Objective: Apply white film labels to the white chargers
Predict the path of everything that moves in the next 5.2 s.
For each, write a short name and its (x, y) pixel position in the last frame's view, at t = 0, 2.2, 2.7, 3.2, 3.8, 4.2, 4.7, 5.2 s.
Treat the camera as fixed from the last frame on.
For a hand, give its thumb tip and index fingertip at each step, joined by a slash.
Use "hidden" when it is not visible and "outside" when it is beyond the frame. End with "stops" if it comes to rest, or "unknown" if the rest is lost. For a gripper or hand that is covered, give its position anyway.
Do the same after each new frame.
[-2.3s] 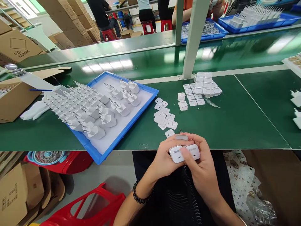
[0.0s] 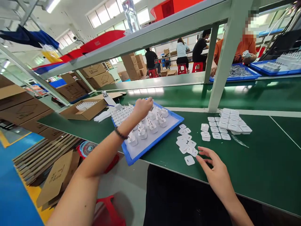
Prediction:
pair of white chargers: hidden outside (248, 170) (223, 169) (225, 182) (229, 193) (218, 183) (213, 177)
white film label: hidden hidden hidden hidden (230, 169) (240, 164) (253, 158) (227, 180)
small stack of white film labels: hidden hidden (239, 158) (226, 156) (225, 170) (230, 175) (219, 166) (216, 160)
right hand: (198, 154)/(198, 149) outside (236, 171)/(249, 165) (217, 171)/(222, 166) (226, 165)/(232, 171) (236, 163)/(242, 181) (248, 160)/(238, 172) (230, 181)/(229, 209)

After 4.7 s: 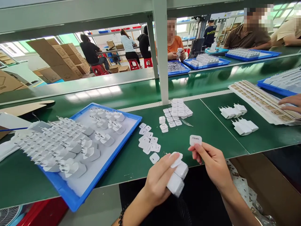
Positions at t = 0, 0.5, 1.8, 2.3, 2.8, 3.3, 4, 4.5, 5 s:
pair of white chargers: (178, 178) (174, 175) (174, 177) (174, 178) (174, 179) (174, 179) (173, 180) (174, 185) (174, 179)
white film label: (196, 141) (184, 171) (182, 172) (182, 172) (180, 173) (181, 175) (180, 175) (182, 179) (182, 175)
left hand: (176, 175)/(181, 166) (177, 174)/(178, 160) (175, 174)/(178, 161) (175, 176)/(177, 162) (176, 176)/(176, 161) (186, 183)/(182, 164) (185, 184)/(182, 164) (182, 186)/(182, 167) (183, 181)/(182, 165)
right hand: (193, 144)/(190, 157) (185, 172)/(190, 197) (180, 170)/(186, 195) (179, 169)/(189, 197) (177, 170)/(190, 196) (184, 164)/(185, 197) (184, 174)/(189, 181) (186, 183)/(186, 178) (185, 180)/(186, 176)

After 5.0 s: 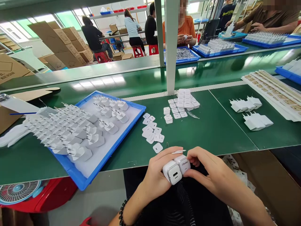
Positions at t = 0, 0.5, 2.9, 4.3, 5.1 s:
pair of white chargers: (176, 169) (178, 171) (160, 159) (171, 170) (173, 170)
white film label: (184, 166) (187, 168) (191, 202) (181, 165) (182, 166)
small stack of white film labels: (179, 152) (180, 154) (161, 143) (170, 150) (172, 151)
left hand: (185, 171)/(185, 156) (185, 172)/(187, 159) (168, 162)/(166, 147) (173, 166)/(174, 153) (174, 167)/(175, 155)
right hand: (187, 170)/(189, 167) (186, 166)/(195, 170) (185, 201)/(184, 217) (184, 168)/(188, 182) (185, 163)/(189, 180)

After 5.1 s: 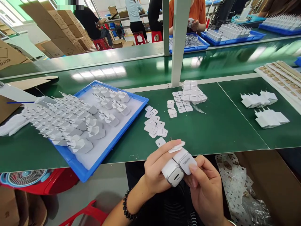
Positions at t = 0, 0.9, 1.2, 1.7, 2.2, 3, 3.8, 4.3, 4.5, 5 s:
pair of white chargers: (178, 168) (178, 164) (178, 162) (178, 162) (179, 168) (177, 166) (173, 159) (162, 143) stops
white film label: (188, 164) (187, 160) (186, 157) (185, 158) (187, 164) (185, 164) (180, 154) (166, 138) (166, 138) (167, 141)
white film label: hidden hidden hidden hidden hidden (184, 148) (207, 149) (175, 166) (175, 166) hidden
small stack of white film labels: (177, 147) (177, 145) (177, 144) (181, 144) (181, 148) (181, 148) (174, 141) hidden hidden hidden
left hand: (179, 164)/(181, 151) (182, 161)/(184, 148) (183, 159)/(184, 147) (193, 170)/(187, 151) (190, 171)/(189, 154) (196, 185)/(190, 154) (186, 164)/(182, 147) (171, 144)/(166, 133) (172, 146)/(166, 135) (172, 147)/(167, 135)
right hand: (192, 161)/(195, 178) (190, 158)/(191, 174) (190, 157)/(192, 173) (195, 157)/(196, 177) (184, 171)/(185, 154) (191, 152)/(188, 158) (204, 151)/(201, 147) (180, 150)/(179, 144) (170, 165)/(170, 160) (168, 172)/(168, 166)

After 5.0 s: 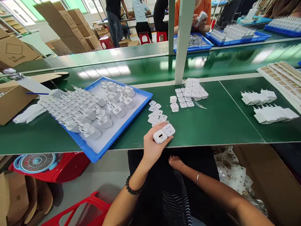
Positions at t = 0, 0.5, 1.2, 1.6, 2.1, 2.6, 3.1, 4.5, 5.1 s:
pair of white chargers: (164, 133) (165, 137) (165, 139) (165, 140) (166, 142) (167, 143) (168, 143) (170, 140) (171, 144)
white film label: (168, 130) (171, 133) (174, 138) (174, 140) (174, 142) (175, 143) (175, 142) (177, 143) (181, 150)
white film label: hidden hidden (174, 156) (171, 155) (171, 157) (170, 156) (170, 154) (167, 151) (171, 157)
small stack of white film labels: hidden hidden (167, 129) (167, 131) (169, 134) (170, 135) (169, 134) (171, 133) (175, 138)
left hand: (173, 136)/(168, 125) (176, 139)/(171, 128) (174, 145)/(172, 131) (171, 146)/(172, 133) (173, 148)/(174, 137) (171, 148)/(174, 138) (171, 147)/(174, 137) (179, 149)/(178, 135) (180, 152)/(182, 141)
right hand: (168, 165)/(168, 160) (163, 156)/(163, 151) (171, 155)/(176, 164) (169, 154)/(179, 163) (168, 154)/(182, 163) (167, 151)/(183, 163) (168, 150)/(181, 161) (164, 160)/(174, 134) (169, 159)/(169, 152)

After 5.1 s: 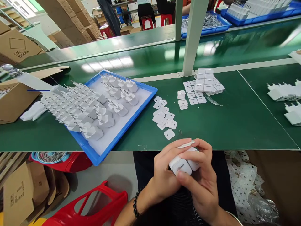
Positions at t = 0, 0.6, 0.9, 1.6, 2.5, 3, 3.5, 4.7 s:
pair of white chargers: (185, 163) (187, 175) (190, 174) (182, 162) (158, 145) (91, 126) (86, 119) (86, 119)
pair of white chargers: (293, 114) (293, 114) (293, 114) (293, 114) (293, 114) (293, 114) (293, 114) (255, 116)
white film label: (181, 168) (185, 182) (186, 180) (178, 161) hidden hidden hidden hidden
small stack of white film labels: (186, 144) (191, 151) (192, 151) (181, 143) (162, 131) hidden hidden (197, 129)
left hand: (193, 163)/(195, 149) (197, 172)/(198, 155) (197, 170)/(199, 154) (198, 167)/(194, 149) (155, 142)/(163, 129) (109, 131)/(120, 131) (120, 135)/(142, 118) (194, 141)/(201, 131)
right hand: (179, 170)/(180, 164) (191, 172)/(184, 174) (185, 166)/(185, 172) (189, 162)/(187, 146) (190, 160)/(193, 142) (189, 151)/(183, 143) (212, 134)/(206, 131) (238, 117)/(262, 114)

